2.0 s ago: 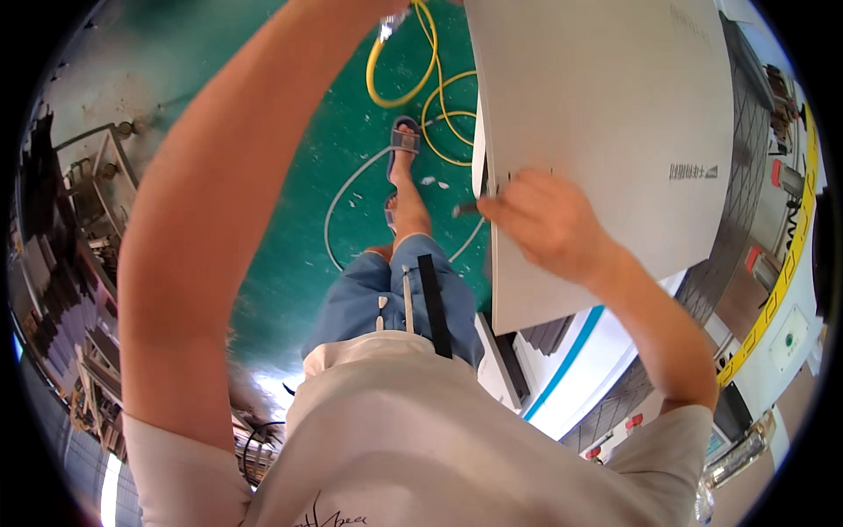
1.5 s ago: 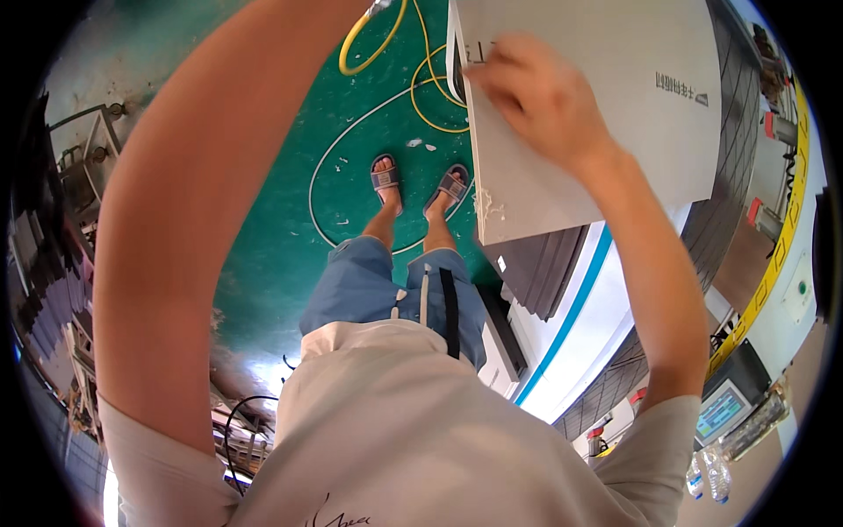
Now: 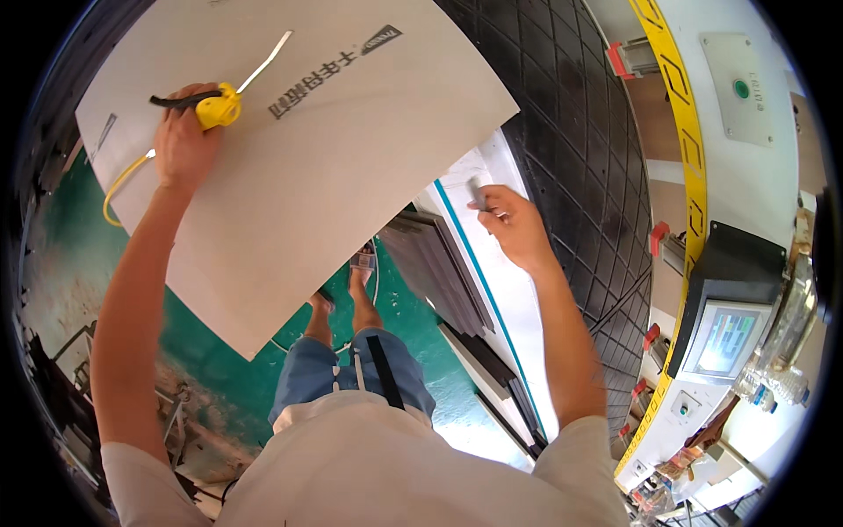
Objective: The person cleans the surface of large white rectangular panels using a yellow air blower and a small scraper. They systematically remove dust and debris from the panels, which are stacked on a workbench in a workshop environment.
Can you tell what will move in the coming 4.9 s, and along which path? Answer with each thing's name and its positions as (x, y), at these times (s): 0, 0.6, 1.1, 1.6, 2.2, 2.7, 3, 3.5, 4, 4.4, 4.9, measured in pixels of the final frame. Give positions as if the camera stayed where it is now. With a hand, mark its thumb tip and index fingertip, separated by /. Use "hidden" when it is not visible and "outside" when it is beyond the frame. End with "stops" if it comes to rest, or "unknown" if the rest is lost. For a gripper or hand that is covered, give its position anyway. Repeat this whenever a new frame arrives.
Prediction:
yellow air blower gun with hose: (217, 108) (203, 122) (205, 119) (207, 120) (208, 119) (208, 115) (212, 108) (217, 103) hidden hidden hidden
small metal scraper: (477, 195) (543, 167) (548, 165) (507, 106) (507, 94) (418, 174) (514, 97) (390, 201) (372, 207) (361, 220) (246, 340)
left hand: (207, 117)/(214, 88) (199, 120)/(206, 95) (202, 120)/(207, 98) (201, 120)/(207, 96) (201, 121)/(205, 96) (202, 120)/(204, 95) (204, 117)/(208, 88) (207, 115)/(200, 95) (214, 116)/(205, 102) (212, 113)/(205, 104) (219, 106)/(213, 98)
right hand: (489, 206)/(487, 188) (563, 146)/(562, 135) (559, 171)/(561, 162) (522, 111)/(519, 105) (512, 118)/(510, 112) (444, 187)/(440, 177) (520, 117)/(521, 112) (407, 210)/(403, 203) (384, 229)/(382, 222) (370, 245)/(369, 242) (269, 350)/(260, 341)

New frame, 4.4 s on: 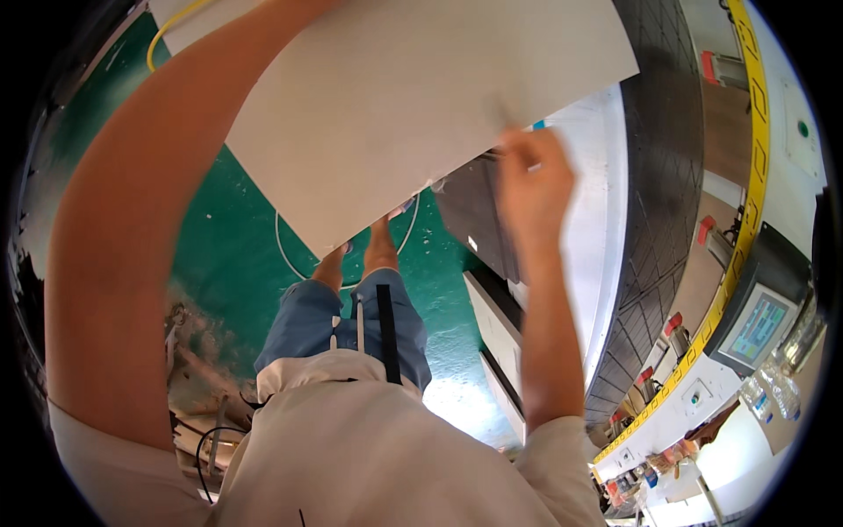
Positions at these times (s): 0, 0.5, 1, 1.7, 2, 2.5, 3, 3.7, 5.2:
yellow air blower gun with hose: hidden hidden hidden (281, 4) (154, 209) (190, 312) (140, 239) hidden hidden
small metal scraper: (502, 116) (310, 234) (539, 110) (460, 192) (399, 230) (346, 254) (326, 249) (402, 169) hidden
left hand: outside outside outside outside (157, 230)/(143, 181) (181, 322)/(175, 304) (125, 264)/(130, 238) unknown
right hand: (508, 144)/(508, 141) (345, 248)/(338, 234) (543, 131)/(547, 128) (452, 218)/(457, 206) (414, 225)/(416, 216) (381, 238)/(392, 227) (343, 241)/(347, 236) (469, 188)/(470, 161) unknown

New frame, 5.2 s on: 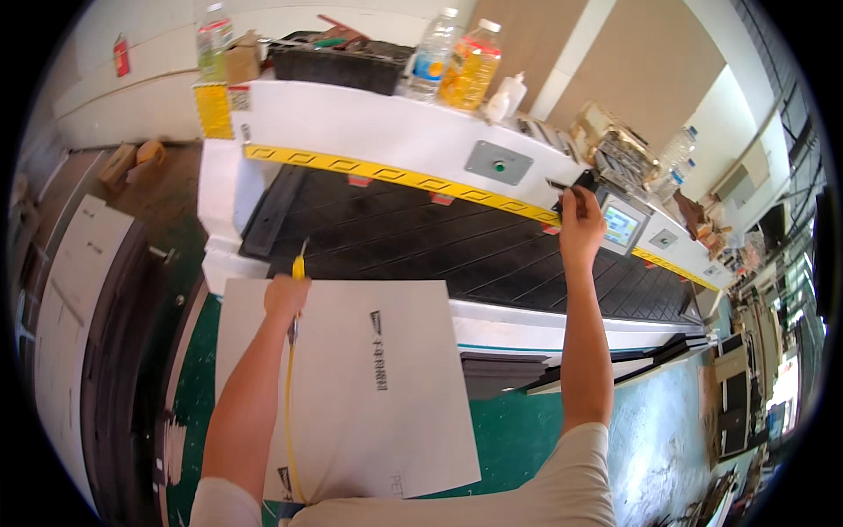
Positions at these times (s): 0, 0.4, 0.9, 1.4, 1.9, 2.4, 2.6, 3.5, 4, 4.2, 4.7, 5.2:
large white rectangular panel: (342, 385) (342, 385) (342, 385) (342, 385) (342, 385) (342, 385) (337, 383) (340, 334) (319, 312) (321, 356) (347, 383) (333, 377)
yellow air blower gun with hose: (299, 269) (419, 447) (276, 384) (393, 427) outside outside outside (474, 481) (487, 455) (488, 473) (461, 501) (531, 514)
small metal scraper: (558, 186) (548, 131) hidden hidden hidden hidden hidden hidden hidden hidden hidden hidden
left hand: (312, 283)/(306, 297) (422, 455)/(403, 464) (286, 381)/(288, 404) (265, 482)/(246, 450) (285, 477)/(296, 460) (322, 477)/(346, 459) (312, 491)/(341, 474) (151, 371)/(142, 276) (298, 188)/(280, 181) (319, 238)/(305, 239) (338, 292)/(330, 278) (365, 453)/(359, 431)
right hand: (569, 192)/(572, 189) (556, 144)/(557, 135) (301, 409)/(301, 372) (393, 444)/(390, 450) outside outside outside (472, 495)/(467, 490) (491, 468)/(486, 459) (487, 485)/(483, 476) (444, 516)/(443, 511) outside/(510, 523)

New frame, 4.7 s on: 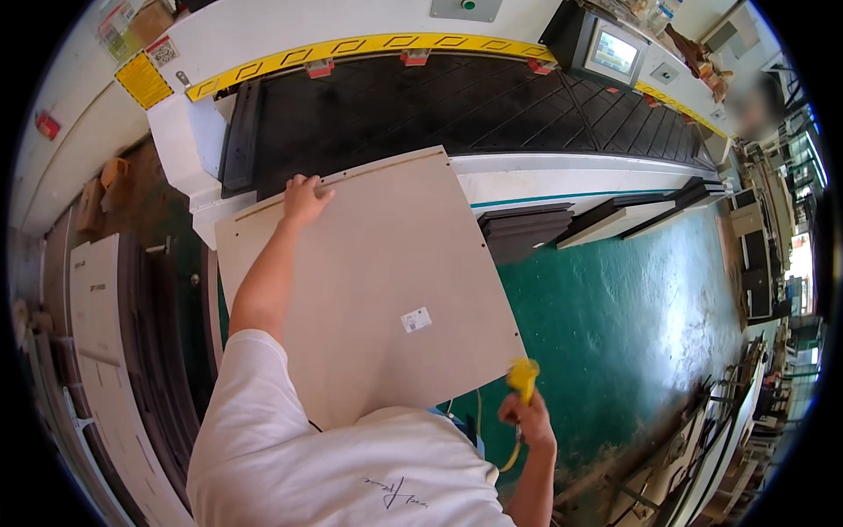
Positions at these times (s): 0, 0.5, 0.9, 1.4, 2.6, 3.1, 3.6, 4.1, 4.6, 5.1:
large white rectangular panel: (371, 283) (353, 279) (377, 276) stops
yellow air blower gun with hose: (523, 377) (597, 378) (587, 398) (363, 366) (305, 436) (262, 399) (270, 400) (276, 391) (286, 378) (279, 379)
small metal scraper: hidden hidden hidden hidden (513, 31) (450, 135) (448, 125) (394, 145) (237, 211) (230, 246)
left hand: (328, 190)/(315, 181) (410, 351)/(397, 328) (322, 419)/(301, 407) (314, 430)/(302, 412) (322, 436)/(312, 441) (267, 389)/(269, 401) (273, 390)/(278, 401) (285, 388)/(283, 396) (292, 378)/(289, 386) (285, 380)/(282, 386)
right hand: (510, 399)/(508, 393) (601, 404)/(579, 392) (600, 426)/(574, 425) (350, 394)/(348, 380) (519, 24)/(521, 26) (447, 123)/(448, 119) (448, 116)/(452, 112) (388, 141)/(392, 139) (239, 216)/(243, 215) (239, 244)/(238, 245)

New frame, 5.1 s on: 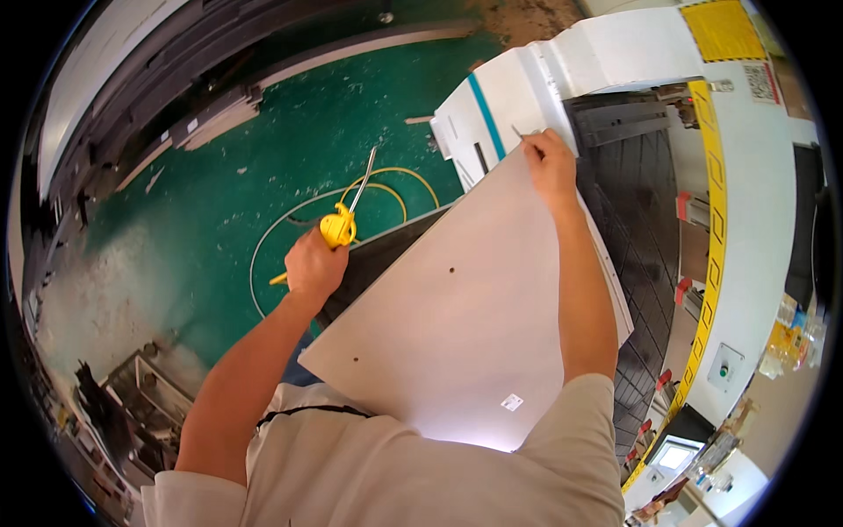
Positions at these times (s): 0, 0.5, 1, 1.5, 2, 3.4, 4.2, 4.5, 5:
yellow air blower gun with hose: (337, 228) (336, 205) (238, 356) (271, 423) (298, 436) (445, 446) (414, 460) (419, 457) (408, 449)
small metal scraper: (518, 134) (528, 151) (291, 367) (303, 349) (430, 439) (513, 428) (615, 340) (570, 381) (460, 467)
left hand: (341, 240)/(328, 232) (341, 222)/(330, 218) (236, 374)/(234, 363) (285, 431)/(283, 427) (310, 440)/(306, 436) (465, 443)/(461, 439) (433, 452)/(429, 451) (441, 451)/(436, 448) (417, 459)/(410, 449)
right hand: (523, 150)/(522, 148) (525, 163)/(529, 160) (300, 364)/(302, 366) (321, 351)/(310, 349) (449, 435)/(437, 437) (521, 431)/(522, 427) (615, 345)/(616, 345) (569, 388)/(571, 386) (467, 468)/(467, 465)

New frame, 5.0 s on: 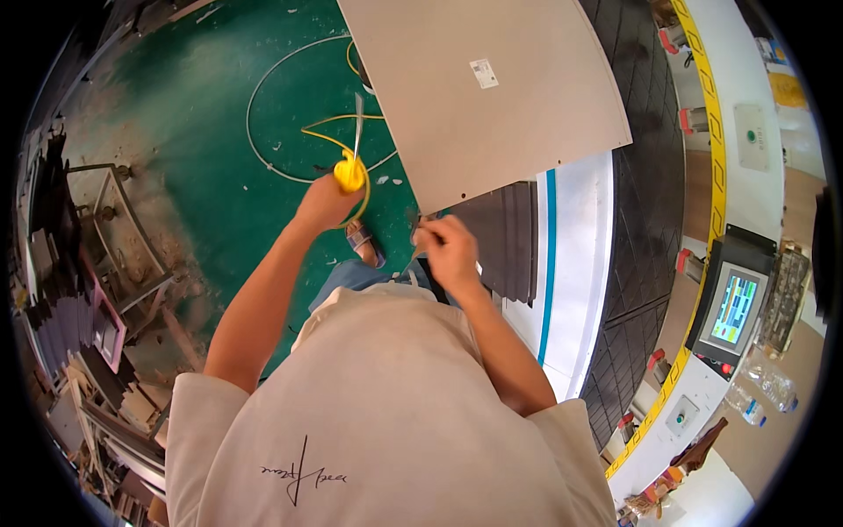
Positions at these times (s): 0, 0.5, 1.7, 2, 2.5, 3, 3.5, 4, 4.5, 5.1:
large white rectangular panel: (481, 59) (481, 59) (481, 59) (481, 59) (481, 59) (481, 59) (481, 59) (481, 59) (457, 70) (554, 9)
yellow air blower gun with hose: (349, 173) (312, 250) (570, 257) (542, 146) (446, 48) (502, 103) (421, 301) (417, 329) (402, 338) (477, 324)
small metal scraper: (416, 227) (497, 186) (795, 212) hidden hidden hidden hidden hidden hidden hidden
left hand: (355, 197)/(350, 186) (321, 262)/(300, 262) (562, 269)/(535, 253) (555, 175)/(523, 179) (465, 45)/(449, 76) (361, 56)/(386, 26) (366, 41)/(405, 28) (333, 70)/(369, 53) (345, 114)/(386, 101) unknown
right hand: (428, 230)/(429, 227) (489, 197)/(492, 194) (794, 221)/(795, 221) (777, 187)/(782, 183) (454, 82)/(449, 69) (483, 118)/(462, 119) (441, 327)/(420, 317) (411, 348)/(389, 335) (401, 354)/(385, 343) (463, 339)/(462, 310)

